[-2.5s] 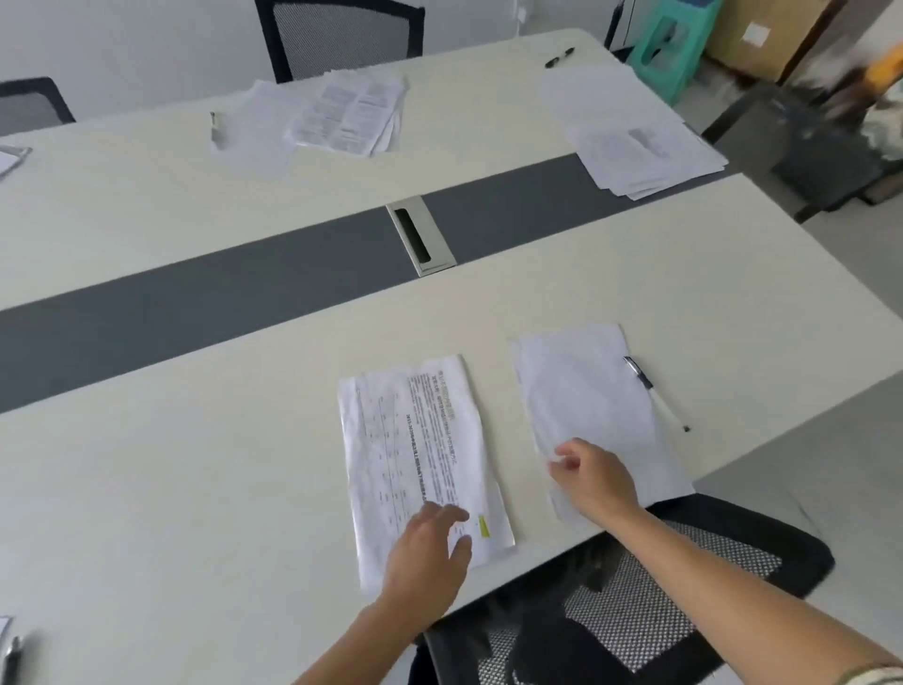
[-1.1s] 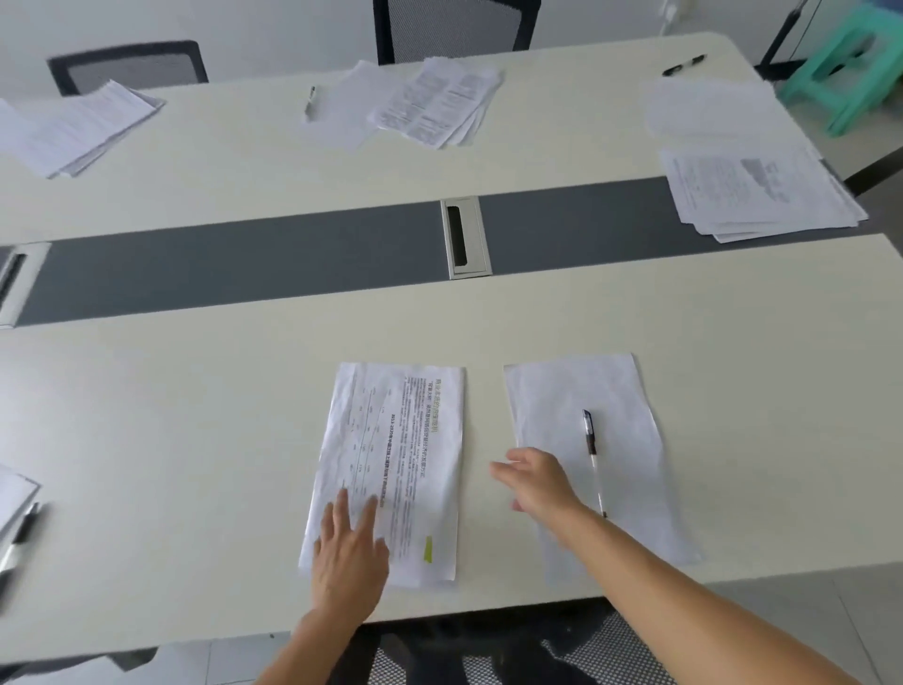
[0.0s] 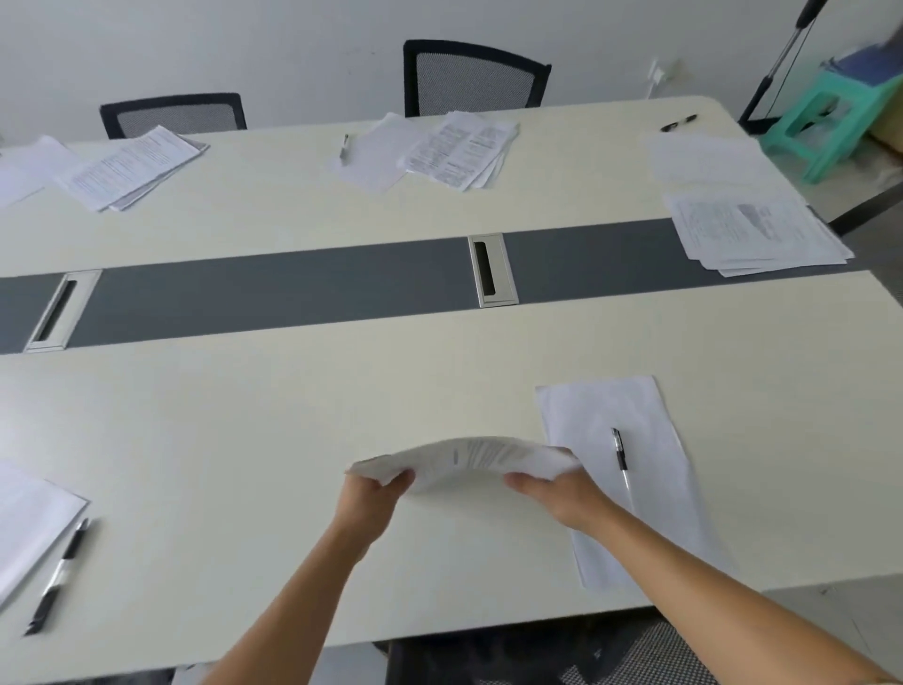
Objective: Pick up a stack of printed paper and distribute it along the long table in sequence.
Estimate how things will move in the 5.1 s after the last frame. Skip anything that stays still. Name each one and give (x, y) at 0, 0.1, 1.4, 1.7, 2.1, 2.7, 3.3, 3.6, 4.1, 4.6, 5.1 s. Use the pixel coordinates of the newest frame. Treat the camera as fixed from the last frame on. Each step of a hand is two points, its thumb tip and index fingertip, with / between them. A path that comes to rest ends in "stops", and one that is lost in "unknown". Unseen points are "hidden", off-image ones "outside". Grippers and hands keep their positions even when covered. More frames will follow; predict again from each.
printed paper stack with yellow mark: (466, 459) (460, 450) (459, 486) (463, 485) (470, 445) stops
blank white sheet: (628, 477) (628, 477) (607, 472) (614, 478) (625, 522) hidden hidden hidden hidden hidden hidden
blank white sheet: (31, 523) (31, 523) (31, 523) (31, 523) (31, 523) (31, 523) (31, 523) (31, 523) (31, 523) outside outside
black pen with white middle: (58, 575) (58, 575) (58, 575) (58, 575) (58, 575) (58, 575) (58, 575) (58, 575) (58, 575) (80, 562) (13, 546)
left hand: (410, 474)/(412, 460) (409, 470)/(416, 466) (459, 582)/(449, 513) (460, 565)/(446, 517) outside outside outside outside outside outside outside
right hand: (507, 479)/(507, 479) (505, 474)/(518, 487) (591, 528)/(606, 475) (595, 512)/(603, 478) (509, 616)/(500, 607) outside outside outside outside (11, 604)/(43, 594) outside

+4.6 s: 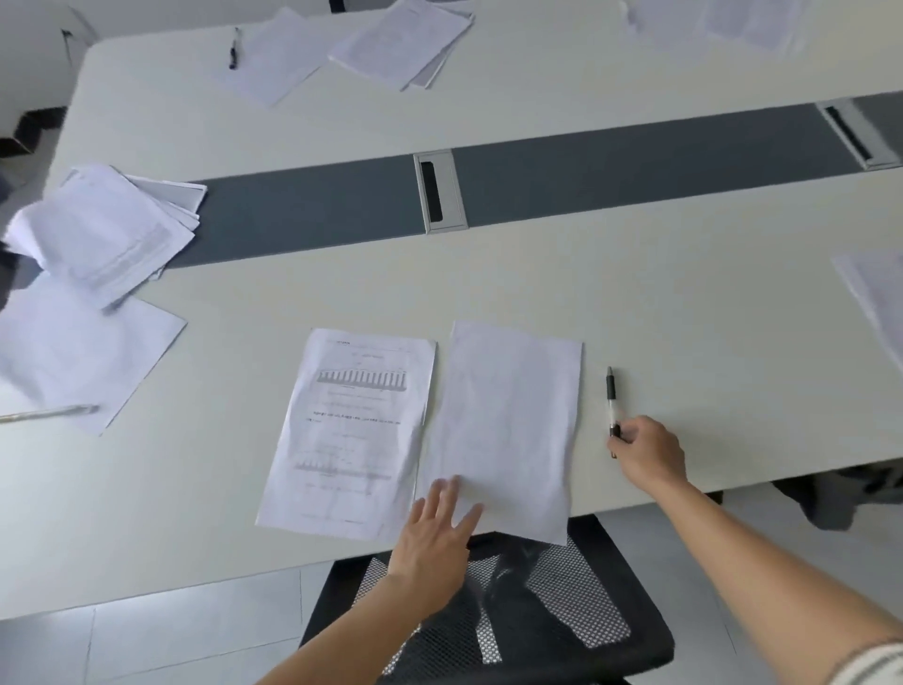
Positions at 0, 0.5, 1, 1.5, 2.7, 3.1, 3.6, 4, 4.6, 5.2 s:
blank white sheet: (504, 427) (515, 410) stops
black pen with white middle: (612, 410) (520, 404) stops
left hand: (458, 539)/(478, 492) (505, 532)/(514, 482) (362, 517)/(338, 473) (383, 505)/(367, 459) (287, 584)/(292, 578) outside outside outside outside outside
right hand: (610, 438)/(618, 432) (524, 438)/(532, 435) (465, 445)/(463, 411) (473, 453)/(472, 402) (470, 540)/(460, 534) outside outside outside outside outside

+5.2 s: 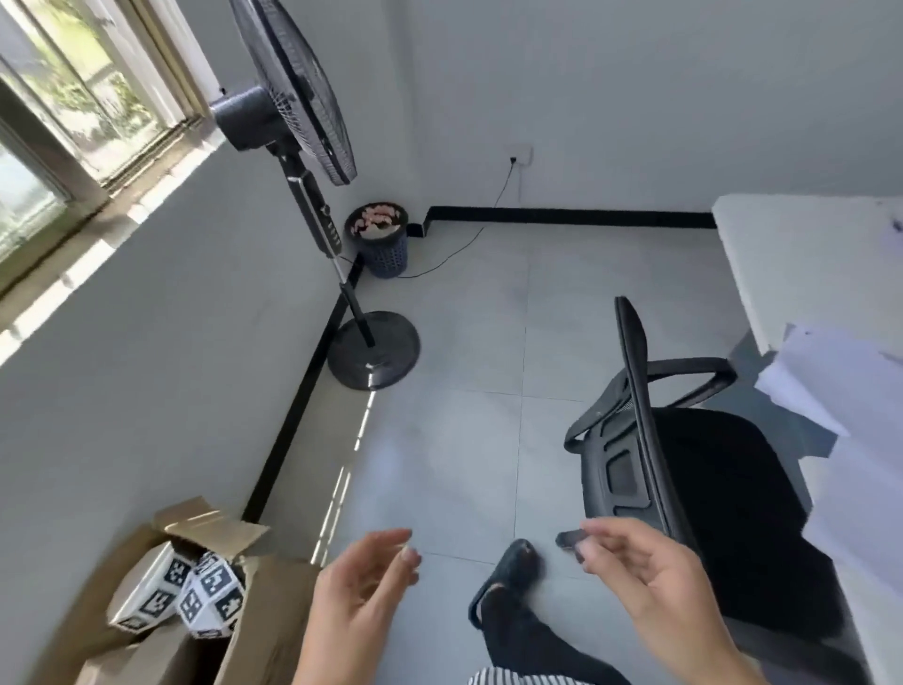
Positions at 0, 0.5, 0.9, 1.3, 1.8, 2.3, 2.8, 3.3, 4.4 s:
printed paper stack with one paragraph: (840, 388) (840, 388) (840, 388) (840, 388) (840, 388) (861, 405) (815, 319) outside (861, 374)
left hand: (418, 559)/(414, 544) (444, 294)/(439, 301) (501, 214)/(507, 209) (621, 191)/(626, 188) (714, 208)/(723, 207) (800, 210)/(806, 212) (871, 269)/(846, 293) outside (840, 287)/(863, 298)
right hand: (580, 556)/(577, 534) (551, 280)/(551, 267) (606, 236)/(609, 225) (669, 256)/(678, 246) (764, 297)/(775, 303) (805, 379)/(808, 421) (768, 302)/(781, 305) outside (889, 375)/(884, 403)

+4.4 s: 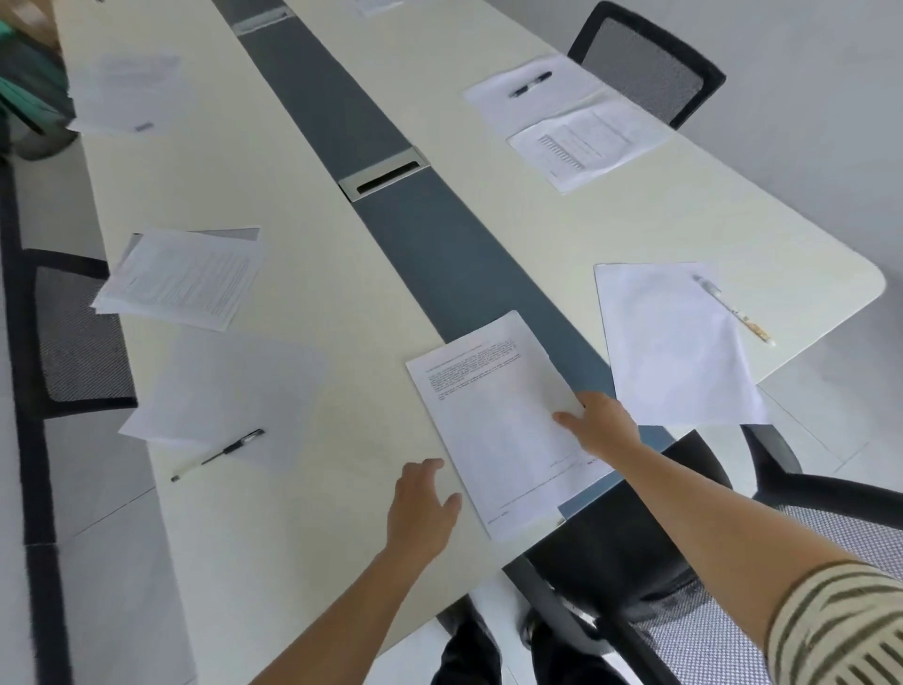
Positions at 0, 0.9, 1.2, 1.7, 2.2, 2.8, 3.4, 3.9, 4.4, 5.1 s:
blank white sheet: (677, 343) (654, 347) (625, 357) stops
white and orange pen: (734, 309) (734, 309) (734, 309) (734, 309) (691, 293) (619, 348) stops
left hand: (457, 488)/(442, 457) (495, 500)/(484, 452) (495, 503)/(483, 454) (497, 502)/(485, 453) (500, 501)/(487, 452) (497, 500)/(485, 451) (496, 501)/(480, 452) (413, 580)/(417, 570) outside outside
right hand: (555, 408)/(573, 402) (638, 405)/(662, 368) (636, 418)/(645, 371) (678, 344)/(692, 320) (705, 308)/(701, 309) (609, 397)/(614, 375) (603, 434)/(602, 408) (531, 567)/(521, 548) outside outside

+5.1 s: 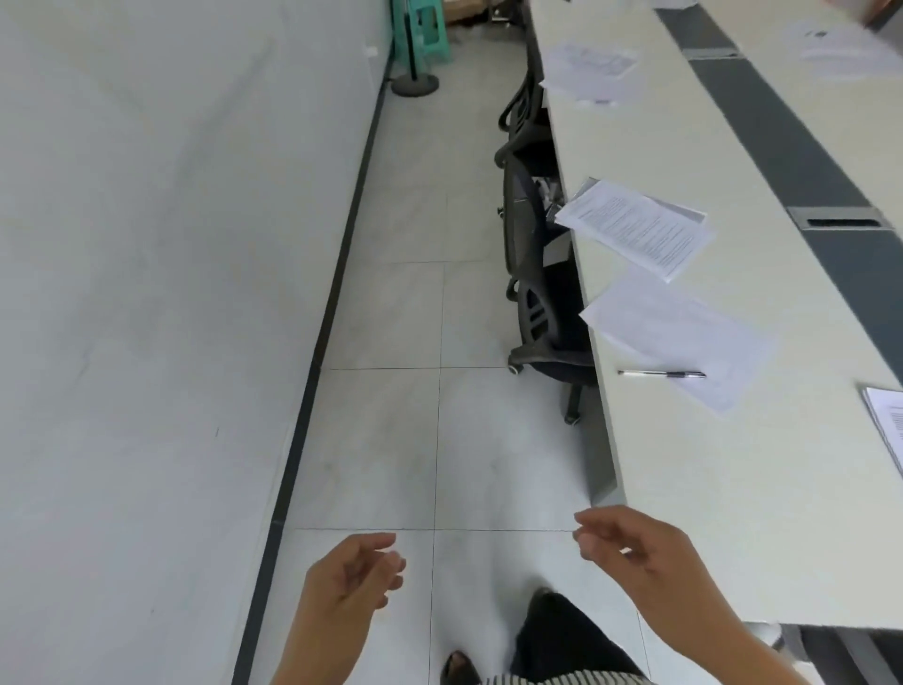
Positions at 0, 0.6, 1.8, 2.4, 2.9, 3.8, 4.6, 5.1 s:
printed paper stack with full-page text: (635, 227) (635, 227) (635, 227) (617, 221) (657, 168) (644, 192) (637, 213) (636, 216)
blank white sheet: (680, 336) (680, 336) (680, 336) (680, 336) (680, 336) (680, 336) (680, 336) (663, 294)
left hand: (390, 564)/(399, 551) (371, 270)/(378, 260) (580, 135)/(585, 139) (578, 183)/(606, 187) (628, 139)/(655, 130) (634, 137)/(642, 142) (600, 184)/(621, 184) (593, 193)/(623, 188)
right hand: (581, 548)/(573, 533) (495, 254)/(492, 242) (600, 196)/(611, 199) (634, 212)/(625, 223) (657, 143)/(655, 153) (629, 182)/(621, 198) (648, 268)/(665, 294) (620, 267)/(657, 284)

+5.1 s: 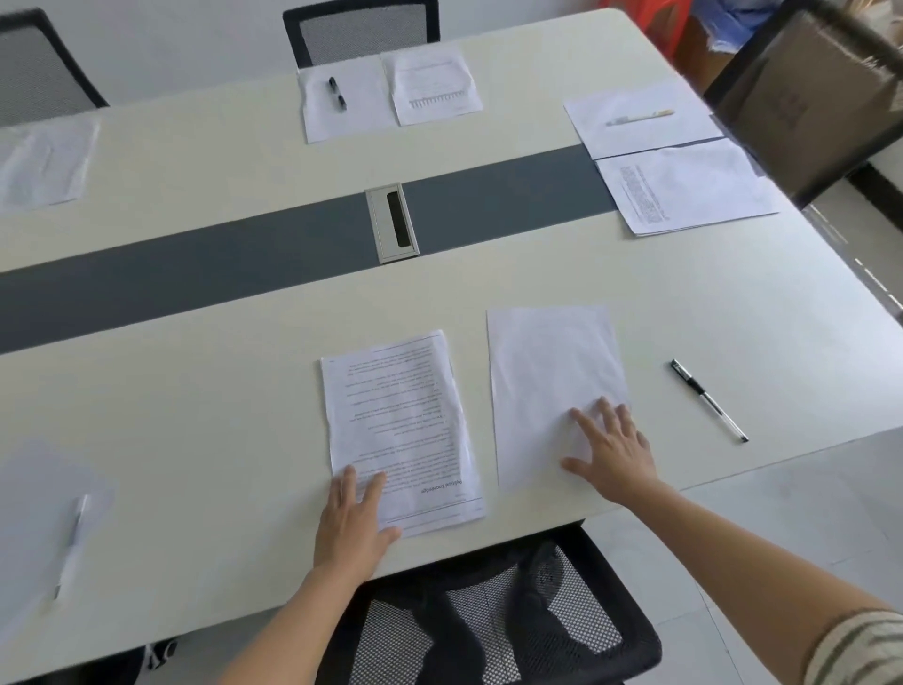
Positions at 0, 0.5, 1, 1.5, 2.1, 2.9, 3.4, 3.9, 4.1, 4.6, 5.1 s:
blank white sheet: (559, 395) (535, 408) (537, 409) (537, 409) (537, 409) (537, 409) hidden hidden hidden hidden hidden
black and clear pen: (708, 400) (708, 400) (684, 405) (534, 402) (541, 413) (541, 413) hidden hidden hidden hidden hidden
left hand: (399, 518)/(378, 464) (393, 518)/(372, 463) (393, 519)/(373, 465) (394, 518)/(372, 463) (382, 524)/(383, 505) outside outside outside outside outside outside
right hand: (562, 456)/(574, 406) (557, 458)/(567, 406) (693, 428)/(691, 417) (545, 424)/(541, 414) (517, 503)/(520, 489) outside outside outside outside outside outside

